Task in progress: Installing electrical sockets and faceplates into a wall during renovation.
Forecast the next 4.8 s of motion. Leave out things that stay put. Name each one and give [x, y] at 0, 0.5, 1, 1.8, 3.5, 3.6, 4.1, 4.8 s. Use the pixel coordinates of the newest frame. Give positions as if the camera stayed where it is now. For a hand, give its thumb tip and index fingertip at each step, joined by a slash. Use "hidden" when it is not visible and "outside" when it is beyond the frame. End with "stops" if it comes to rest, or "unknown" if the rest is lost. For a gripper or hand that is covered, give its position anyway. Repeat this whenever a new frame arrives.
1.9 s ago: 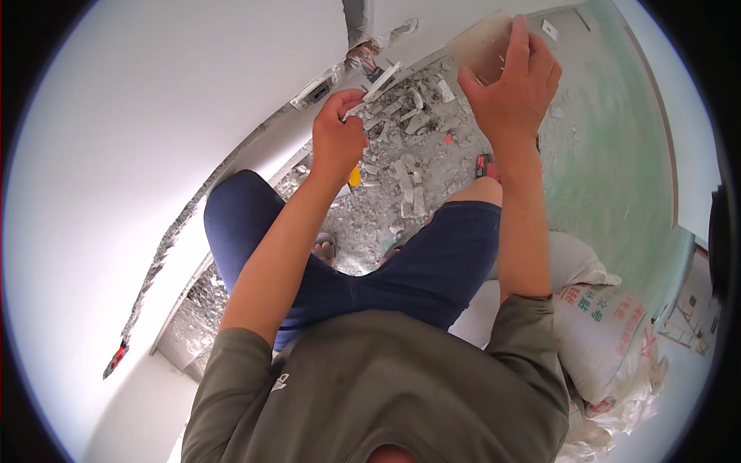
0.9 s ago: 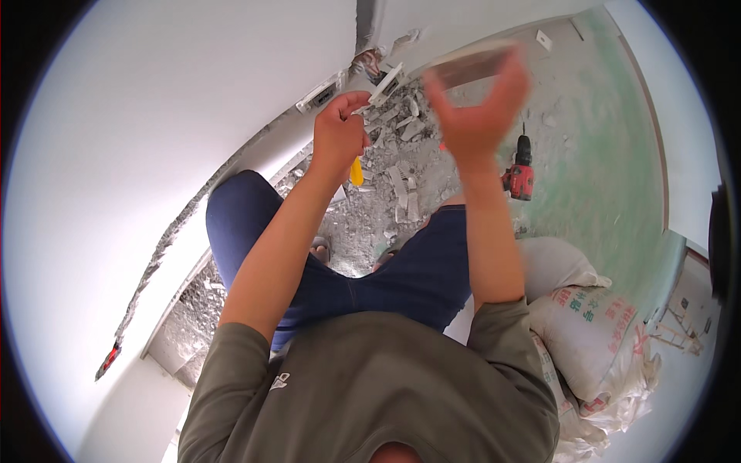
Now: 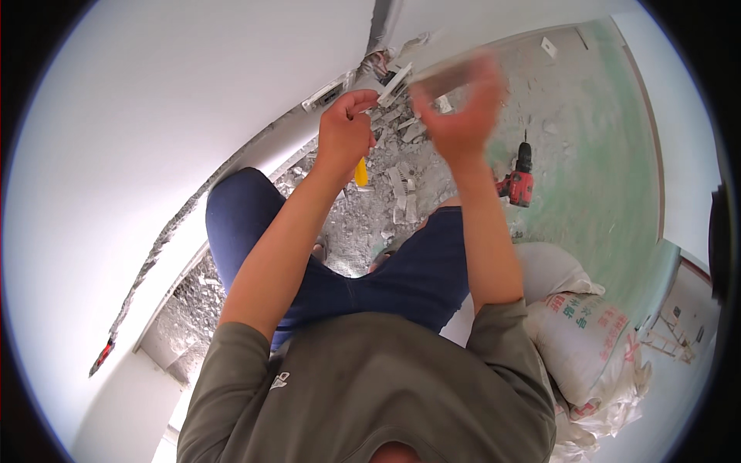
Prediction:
bronze socket faceplate: [447, 76] [445, 83] [417, 97] [436, 89] [404, 94] [404, 89] [397, 88] [400, 93]
left hand: [365, 119]/[375, 95] [366, 121]/[376, 98] [372, 122]/[381, 101] [373, 120]/[383, 99] [371, 119]/[379, 97] [371, 122]/[380, 98] [375, 119]/[376, 103] [386, 116]/[371, 103]
right hand: [413, 95]/[469, 53] [405, 106]/[458, 66] [415, 119]/[432, 68] [415, 110]/[452, 56] [381, 113]/[418, 68] [380, 109]/[420, 68] [376, 108]/[414, 68] [373, 113]/[418, 73]

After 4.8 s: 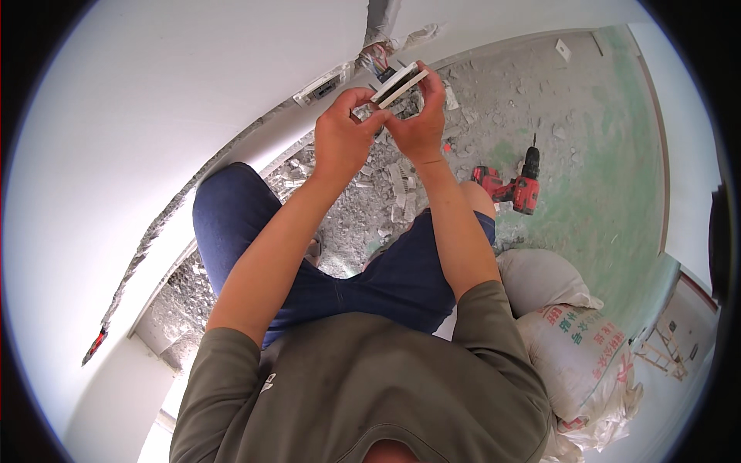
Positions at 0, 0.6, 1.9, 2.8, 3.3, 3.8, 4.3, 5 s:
bronze socket faceplate: [403, 89] [406, 91] [401, 87] [390, 90] [391, 89] [400, 82] [411, 72] [404, 76]
left hand: [386, 113]/[372, 98] [388, 116]/[375, 97] [385, 110]/[375, 98] [367, 102]/[362, 94] [369, 106]/[360, 100] [375, 113]/[378, 99] [386, 127]/[390, 98] [364, 124]/[375, 99]
right hand: [374, 108]/[423, 68] [379, 108]/[427, 68] [376, 107]/[422, 66] [403, 88]/[402, 72] [408, 82]/[401, 75] [395, 89]/[415, 69] [390, 92]/[402, 58] [386, 88]/[399, 74]

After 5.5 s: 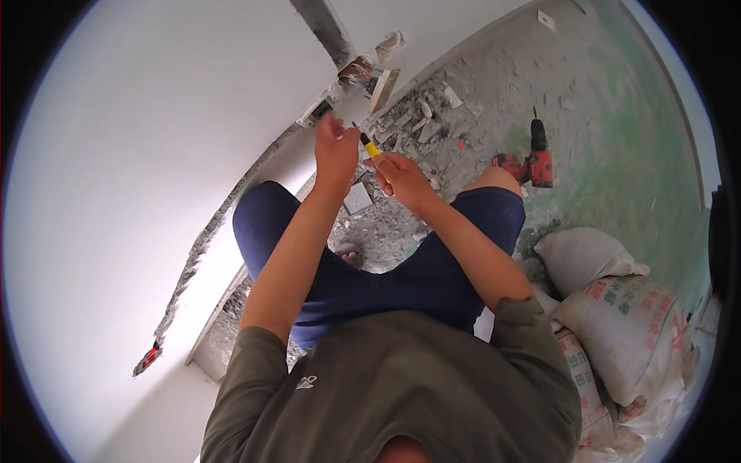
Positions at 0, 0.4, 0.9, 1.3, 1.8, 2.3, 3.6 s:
yellow-handled screwdriver: [370, 148] [369, 128] [355, 107] [352, 100] [371, 109] [354, 98] [430, 109]
left hand: [353, 132]/[346, 115] [367, 134]/[367, 108] [374, 127]/[374, 106] [372, 128]/[379, 101] [371, 125]/[378, 101] [379, 125]/[383, 106] [381, 115]/[366, 113]
right hand: [373, 158]/[366, 170] [371, 135]/[358, 131] [369, 133]/[355, 128] [373, 117]/[358, 117] [366, 123]/[363, 115] [343, 140]/[353, 126] [424, 116]/[418, 114]

